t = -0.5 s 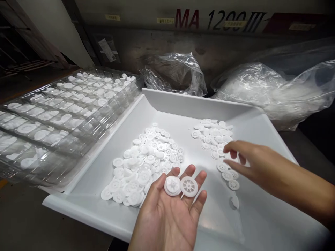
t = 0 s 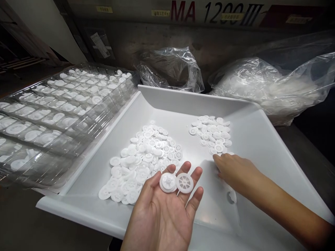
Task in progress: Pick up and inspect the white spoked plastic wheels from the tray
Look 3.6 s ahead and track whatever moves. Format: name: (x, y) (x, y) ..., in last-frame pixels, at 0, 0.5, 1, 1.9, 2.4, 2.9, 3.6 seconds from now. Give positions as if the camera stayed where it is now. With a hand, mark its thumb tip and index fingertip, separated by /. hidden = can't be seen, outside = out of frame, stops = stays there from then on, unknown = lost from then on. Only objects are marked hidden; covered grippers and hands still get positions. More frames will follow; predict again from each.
small white plastic wheel: (168, 183) (169, 183) (171, 181) (167, 177) stops
white spoked plastic wheel: (184, 183) (185, 184) (185, 182) (182, 177) stops
large white spoked wheel: hidden hidden (196, 201) (189, 197) (190, 195) (188, 192) (192, 191)
left hand: (163, 171)/(170, 166) (162, 169)/(169, 164) (165, 169)/(172, 166) (160, 165)/(169, 162) (159, 166)/(170, 158) stops
right hand: (221, 173)/(223, 170) (223, 174)/(221, 171) (199, 205)/(187, 194) (194, 198)/(190, 177) unknown

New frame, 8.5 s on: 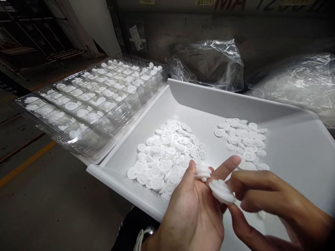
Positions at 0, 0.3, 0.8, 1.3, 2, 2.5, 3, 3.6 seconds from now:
small white plastic wheel: (202, 172) (198, 170) (196, 166) (196, 167) (196, 169) (179, 170) hidden hidden
large white spoked wheel: (222, 192) (225, 183) (222, 183) (218, 186) (218, 186) (194, 191) (152, 163) (152, 162)
left hand: (194, 162)/(235, 161) (190, 156)/(227, 153) (188, 153)/(222, 148) (188, 152)/(221, 148) (187, 153)/(209, 150) (175, 159)/(178, 166) (153, 147)/(147, 138) (151, 147)/(144, 138)

